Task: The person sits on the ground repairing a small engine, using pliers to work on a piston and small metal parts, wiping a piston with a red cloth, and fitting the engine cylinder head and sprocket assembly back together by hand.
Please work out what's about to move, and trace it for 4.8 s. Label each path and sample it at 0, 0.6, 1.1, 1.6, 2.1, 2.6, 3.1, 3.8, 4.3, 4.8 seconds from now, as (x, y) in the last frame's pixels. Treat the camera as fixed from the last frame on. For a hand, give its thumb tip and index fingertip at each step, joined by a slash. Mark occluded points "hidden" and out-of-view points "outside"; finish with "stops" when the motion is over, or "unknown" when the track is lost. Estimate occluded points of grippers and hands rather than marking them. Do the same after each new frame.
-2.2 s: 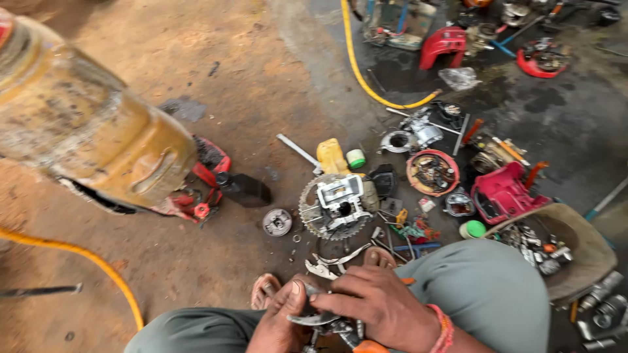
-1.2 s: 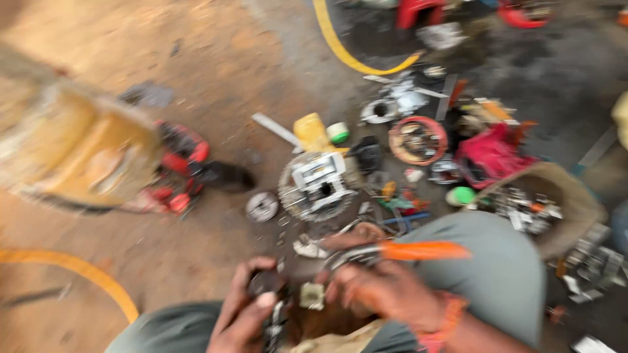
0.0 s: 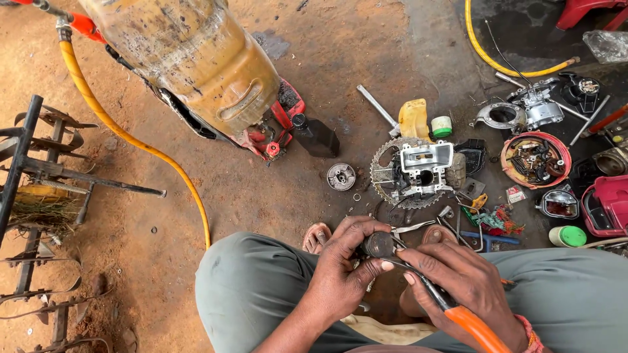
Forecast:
piston with connecting rod and crankshaft: (379, 247) (379, 247) (380, 249) (381, 256) (375, 247) (371, 250) (378, 257) (366, 246) stops
orange-handled pliers: (448, 304) (450, 301) (439, 304) (435, 319) (435, 297) (448, 289) (429, 316) (419, 297) (417, 293) (417, 277)
left hand: (393, 266)/(389, 231) (396, 266)/(391, 228) (396, 268)/(391, 232) (396, 272)/(393, 236) (389, 269)/(386, 228) (382, 270)/(372, 229) (386, 277)/(384, 240) (375, 264)/(371, 229) stops
right hand: (410, 276)/(404, 252) (416, 269)/(411, 239) (410, 272)/(403, 247) (406, 289)/(401, 264) (398, 274)/(396, 250) (411, 267)/(414, 241) (410, 291)/(402, 267) (391, 277)/(386, 258) (391, 273)/(385, 254) (387, 260)/(385, 244)

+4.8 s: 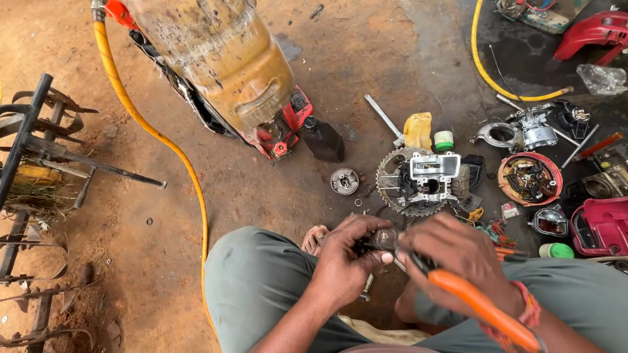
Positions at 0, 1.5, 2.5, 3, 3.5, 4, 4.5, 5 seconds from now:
piston with connecting rod and crankshaft: (383, 240) (381, 239) (381, 243) (379, 239) (382, 239) (390, 243) (404, 243) (395, 241)
orange-handled pliers: (434, 274) (437, 269) (438, 285) (443, 273) (455, 248) (442, 237) (459, 225) (476, 230)
left hand: (393, 265)/(389, 230) (389, 256)/(390, 226) (389, 257)/(389, 227) (390, 257)/(388, 227) (395, 258)/(386, 216) (406, 260)/(393, 228) (419, 263)/(396, 214) (408, 255)/(399, 222)
right hand: (404, 257)/(404, 241) (410, 250)/(412, 235) (405, 272)/(406, 257) (407, 263)/(414, 253) (411, 249)/(413, 243) (406, 245)/(404, 208) (419, 243)/(416, 206) (436, 223)/(432, 205)

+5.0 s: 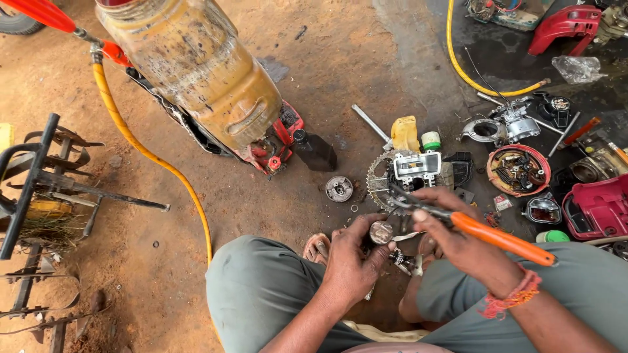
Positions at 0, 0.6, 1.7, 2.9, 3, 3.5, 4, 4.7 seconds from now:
piston with connecting rod and crankshaft: (382, 236) (374, 235) (374, 244) (373, 243) (370, 242) (369, 244) (368, 244) (374, 246)
orange-handled pliers: (455, 219) (433, 282) (432, 266) (435, 278) (432, 276) (433, 269) (431, 266) (427, 251)
left hand: (394, 249)/(384, 218) (393, 252)/(377, 223) (392, 258)/(383, 230) (390, 260)/(382, 234) (388, 258)/(379, 233) (384, 259)/(377, 232) (385, 260)/(377, 231) (391, 264)/(386, 234)
right hand: (417, 216)/(414, 200) (412, 267)/(397, 236) (411, 254)/(396, 229) (409, 271)/(394, 245) (404, 271)/(391, 245) (401, 270)/(390, 247) (399, 267)/(390, 248) (399, 250)/(392, 233)

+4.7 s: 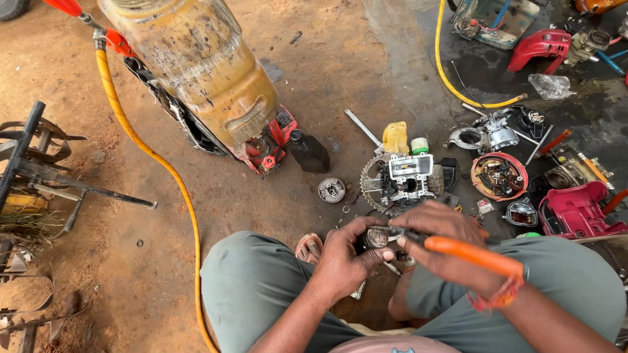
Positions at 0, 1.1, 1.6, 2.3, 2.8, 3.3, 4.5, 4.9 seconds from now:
piston with connecting rod and crankshaft: (377, 238) (369, 236) (370, 236) (363, 224) (361, 224) (360, 222) (313, 223) (342, 196)
orange-handled pliers: (429, 242) (422, 245) (422, 235) (408, 227) (414, 225) (415, 225) outside (574, 285)
left hand: (394, 255)/(388, 226) (386, 252)/(377, 223) (384, 253)/(378, 225) (377, 239)/(367, 213) (376, 240)/(370, 214) (375, 236)/(370, 213) (324, 233)/(312, 212) (349, 203)/(335, 179)
right hand: (401, 242)/(395, 225) (396, 243)/(391, 227) (406, 238)/(397, 218) (389, 229)/(384, 210) (394, 227)/(389, 212) (399, 224)/(394, 210) outside (594, 291)/(611, 265)

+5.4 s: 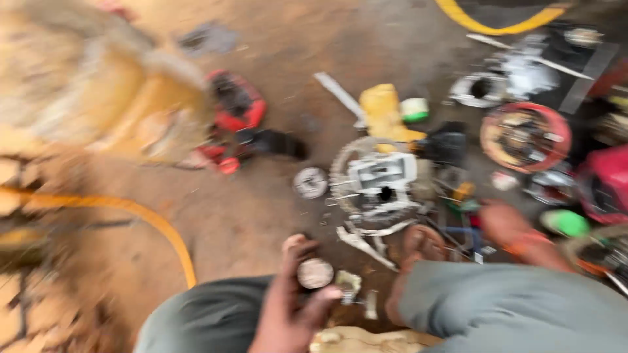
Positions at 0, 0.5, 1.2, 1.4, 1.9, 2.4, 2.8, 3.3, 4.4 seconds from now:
piston with connecting rod and crankshaft: (318, 276) (337, 308) (316, 334) (302, 325) (303, 346) (303, 342) (306, 340) (299, 321) (291, 304)
red and green rag: (469, 205) (394, 263) (323, 265) (349, 248) (341, 312) (344, 309) (341, 308) (356, 284) (376, 261)
left hand: (333, 289)/(314, 245) (352, 327)/(322, 284) (332, 350)/(298, 307) (319, 349)/(293, 300) (313, 352)/(287, 305) (301, 333)/(281, 301) (308, 339)/(289, 312) (299, 323)/(276, 299) (289, 311)/(271, 280)
right hand: (486, 226)/(480, 216) (416, 282)/(396, 237) (316, 271)/(324, 266) (342, 249)/(341, 230) (324, 312)/(316, 281) (330, 308)/(321, 286) (323, 300)/(318, 291) (348, 258)/(343, 248) (357, 276)/(372, 252)

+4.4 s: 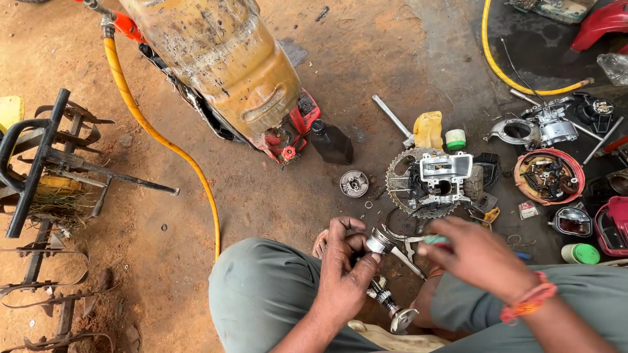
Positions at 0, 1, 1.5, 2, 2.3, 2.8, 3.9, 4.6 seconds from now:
piston with connecting rod and crankshaft: (378, 250) (394, 248) (398, 253) (401, 254) (402, 254) (408, 251) (404, 253) (403, 254)
red and green rag: (437, 240) hidden hidden hidden hidden hidden (411, 262) hidden
left hand: (375, 256)/(363, 229) (390, 253)/(380, 232) (396, 262)/(384, 235) (400, 268)/(393, 242) (398, 271)/(397, 247) (400, 273)/(402, 247) (402, 268)/(390, 243) (401, 271)/(388, 244)
right hand: (422, 248)/(435, 232) (404, 251)/(392, 235) (407, 255)/(392, 228) (409, 256)/(393, 236) (412, 253)/(395, 231) (417, 250)/(397, 231) (416, 258)/(399, 223) (411, 263)/(397, 225)

